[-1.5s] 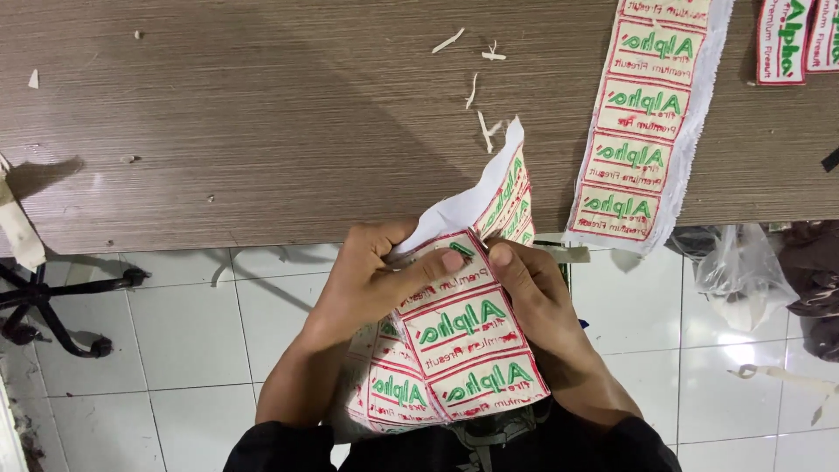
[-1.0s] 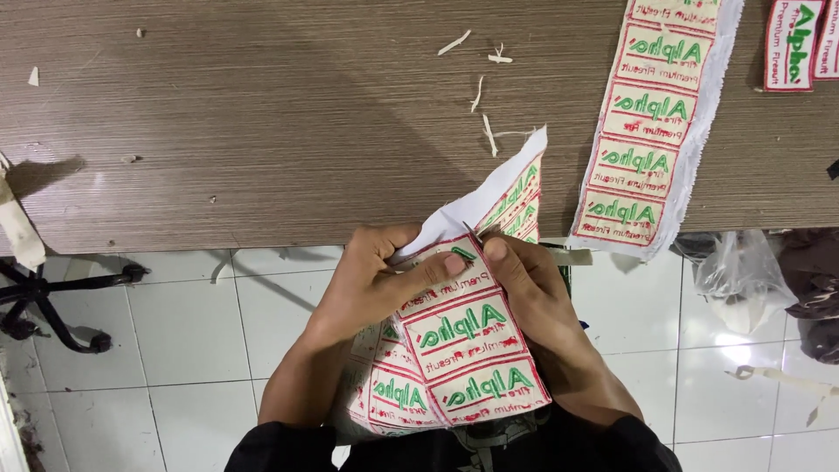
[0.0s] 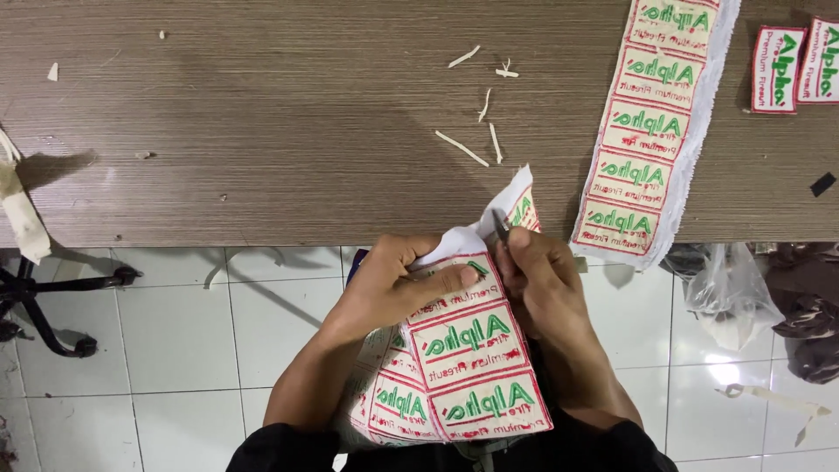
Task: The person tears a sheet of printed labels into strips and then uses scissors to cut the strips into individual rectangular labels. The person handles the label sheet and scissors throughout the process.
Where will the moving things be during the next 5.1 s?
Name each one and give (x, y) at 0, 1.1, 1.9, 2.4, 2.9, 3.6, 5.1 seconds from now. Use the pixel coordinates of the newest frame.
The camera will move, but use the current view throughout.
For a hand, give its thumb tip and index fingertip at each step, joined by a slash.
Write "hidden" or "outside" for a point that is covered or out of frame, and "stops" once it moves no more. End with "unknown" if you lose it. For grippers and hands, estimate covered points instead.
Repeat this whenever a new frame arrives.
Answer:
large sheet of Alpha labels: (435, 351) (420, 341) (379, 297) (269, 27) (326, 8) (321, 27) (321, 27)
narrow strip of Alpha labels: (519, 223) (519, 253) (663, 256) (628, 258) (594, 230) (577, 228) (400, 289)
small red-handled thread snips: (503, 232) (532, 237) (628, 274) (687, 298) (669, 270) (647, 237) (569, 325)
left hand: (466, 276)/(464, 266) (439, 259)/(430, 238) (308, 231)/(294, 270) (48, 94)/outside (407, 153)/(316, 84) (542, 333)/(554, 261) (318, 342)/(315, 312)
right hand: (517, 225)/(499, 279) (488, 248)/(538, 202) outside (670, 292)/(671, 327) (592, 293)/(592, 254) (649, 254)/(651, 224) (549, 325)/(539, 329)

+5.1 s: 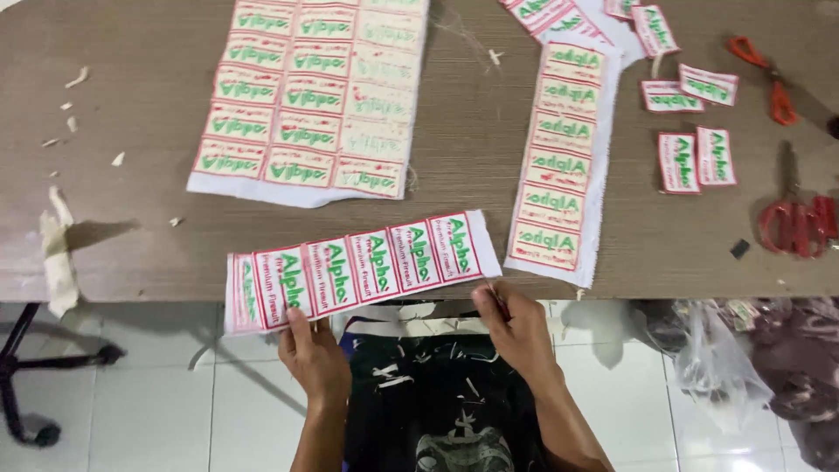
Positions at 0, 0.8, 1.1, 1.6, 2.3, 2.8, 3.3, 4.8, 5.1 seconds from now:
narrow strip of Alpha labels: (361, 269) (460, 329) (461, 331) (547, 287) (424, 359) (442, 328) (487, 317) (474, 334) (459, 333)
small red-handled thread snips: (497, 298) (622, 261) (632, 271) (744, 284) (605, 308) (513, 325) (488, 322) (501, 342) (491, 355)
left hand: (289, 313)/(291, 296) (432, 335)/(451, 336) (430, 329)/(442, 334) (407, 329)/(409, 309) (434, 325)/(441, 270) (435, 337)/(434, 331) (458, 328)/(448, 353) (451, 357)/(447, 323) (447, 363)/(454, 342)
right hand: (479, 295)/(476, 306) (583, 244)/(569, 247) (642, 266)/(602, 272) (701, 268)/(721, 298) (525, 342)/(527, 307) (485, 314)/(484, 327) (481, 326)/(501, 316) (483, 346)/(508, 334) (477, 364)/(500, 343)

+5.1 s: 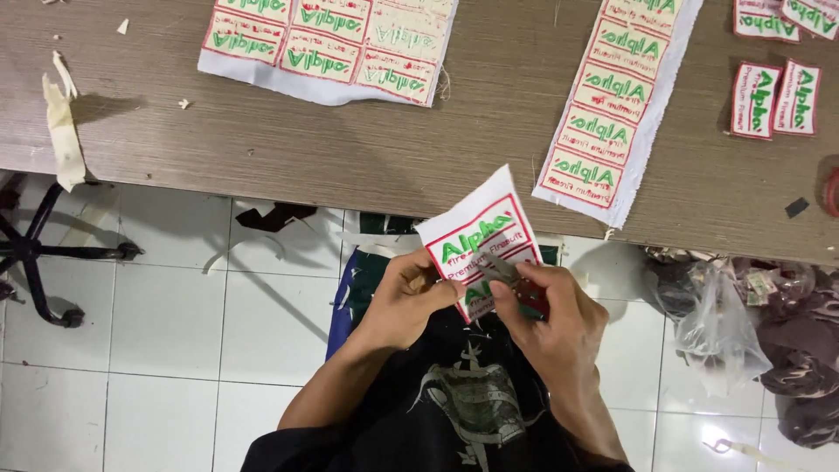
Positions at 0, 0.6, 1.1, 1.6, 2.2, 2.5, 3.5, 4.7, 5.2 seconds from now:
narrow strip of Alpha labels: (482, 254) (497, 273) (489, 284) (486, 275) (473, 264) (473, 247) (617, 79) (617, 45) (606, 54)
small red-handled thread snips: (514, 281) (540, 275) (541, 274) (527, 278) (534, 278) (526, 258) (552, 12) (539, 36) (540, 45)
left hand: (466, 284)/(475, 263) (484, 274)/(494, 278) (479, 285)/(484, 297) (470, 276)/(477, 285) (473, 283)/(475, 261) (480, 278)/(482, 250) (515, 34)/(509, 42) (517, 39)/(507, 52) (515, 42)/(514, 32)
right hand: (497, 287)/(524, 270) (522, 273)/(549, 260) (524, 286)/(545, 265) (517, 275)/(532, 269) (515, 276)/(543, 270) (507, 258)/(527, 258) (551, 17)/(553, 30) (526, 43)/(548, 42) (528, 49)/(548, 53)

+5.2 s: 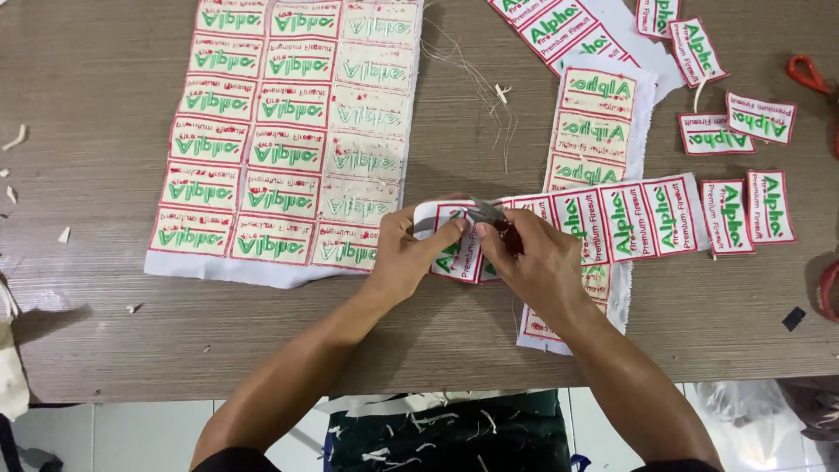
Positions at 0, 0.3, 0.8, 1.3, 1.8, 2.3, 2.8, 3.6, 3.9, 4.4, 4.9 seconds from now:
narrow strip of Alpha labels: (564, 228) (563, 229) (559, 228) (557, 230) (565, 238) (530, 267) (478, 405) (470, 461) outside (478, 462) (476, 462)
small red-handled thread snips: (493, 219) (495, 217) (499, 226) (491, 231) (509, 226) (549, 243) (589, 373) (536, 441) (516, 455) (497, 446) (479, 438)
left hand: (466, 222)/(464, 206) (463, 231)/(460, 212) (459, 228)/(456, 217) (460, 230)/(456, 189) (464, 233)/(460, 215) (455, 307)/(448, 283) (467, 412)/(475, 386) (442, 452)/(443, 447) (452, 463)/(463, 455) (456, 469)/(472, 450) (465, 470)/(468, 448)
right hand: (481, 227)/(504, 223) (484, 224)/(504, 224) (487, 231)/(507, 235) (481, 237)/(504, 238) (488, 236)/(517, 221) (533, 239)/(540, 235) (550, 372)/(544, 388) (529, 444)/(538, 425) (486, 462)/(519, 435) (510, 407)/(500, 415) (475, 444)/(491, 435)

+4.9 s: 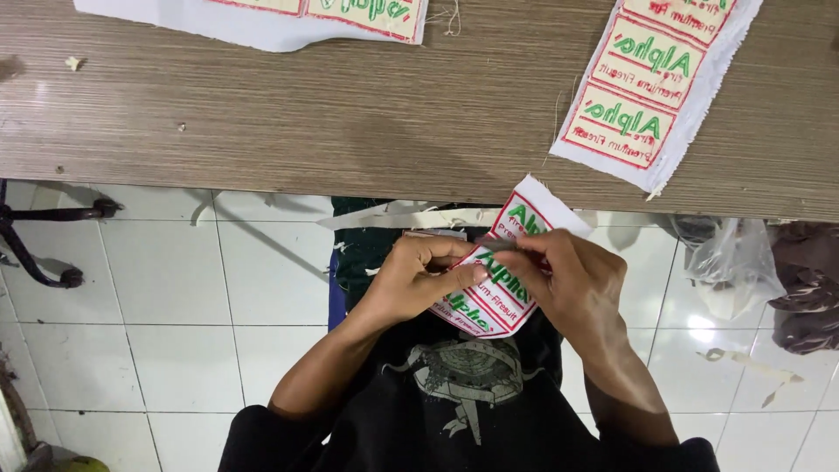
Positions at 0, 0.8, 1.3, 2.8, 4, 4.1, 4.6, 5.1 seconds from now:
narrow strip of Alpha labels: (501, 269) (471, 254) (471, 249) (469, 255) (450, 248) (448, 247) (454, 261) (453, 268)
small red-handled thread snips: (509, 245) (528, 268) (542, 249) (514, 246) (574, 219) (564, 224) (510, 250) (547, 257)
left hand: (488, 274)/(492, 257) (472, 277)/(475, 254) (467, 265)/(471, 240) (459, 253)/(456, 249) (463, 269)/(446, 234) (464, 265)/(456, 248) (455, 257)/(458, 275) (461, 274)/(458, 273)
right hand: (503, 250)/(522, 243) (488, 271)/(489, 258) (527, 249)/(551, 232) (500, 245)/(523, 228) (545, 211)/(525, 211) (545, 256)/(543, 223) (492, 248)/(517, 239) (527, 254)/(564, 234)

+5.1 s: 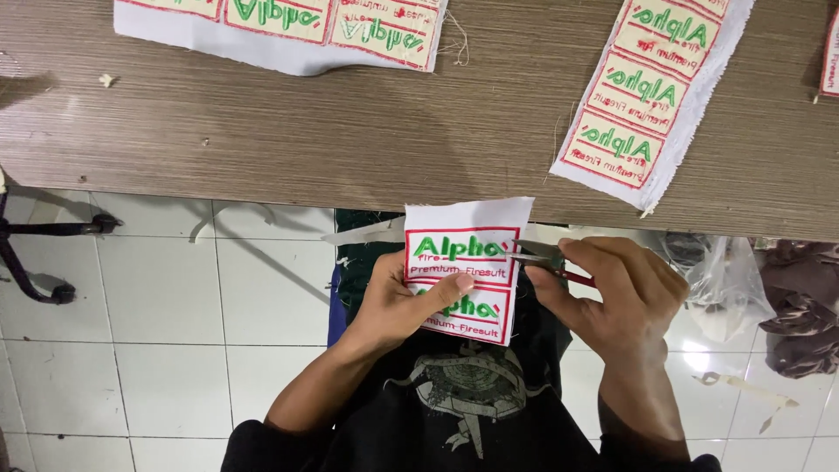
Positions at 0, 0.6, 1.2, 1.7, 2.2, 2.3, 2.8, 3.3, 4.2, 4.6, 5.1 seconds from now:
narrow strip of Alpha labels: (461, 275) (463, 280) (458, 286) (459, 286) (453, 288) (453, 288) (453, 290) (452, 294) (455, 283) (461, 289) (459, 290)
small red-handled thread snips: (551, 265) (548, 261) (543, 270) (532, 268) (536, 275) (537, 276) (536, 276) (538, 281) (545, 286) (544, 307) (538, 296)
left hand: (469, 281)/(466, 280) (469, 285)/(470, 278) (474, 278)/(473, 278) (479, 276)/(461, 297) (475, 285)/(480, 281) (474, 287)/(481, 285) (474, 287)/(484, 271) (471, 296)/(480, 284) (476, 286)/(454, 300) (480, 288)/(460, 305) (476, 292)/(486, 281)
right hand: (532, 262)/(565, 243) (523, 261)/(565, 260) (520, 274)/(566, 263) (516, 270)/(555, 270) (529, 271)/(549, 257) (530, 274)/(551, 258) (528, 274)/(550, 264) (523, 280)/(545, 259) (521, 289)/(573, 286) (513, 315)/(557, 293) (530, 291)/(552, 279)

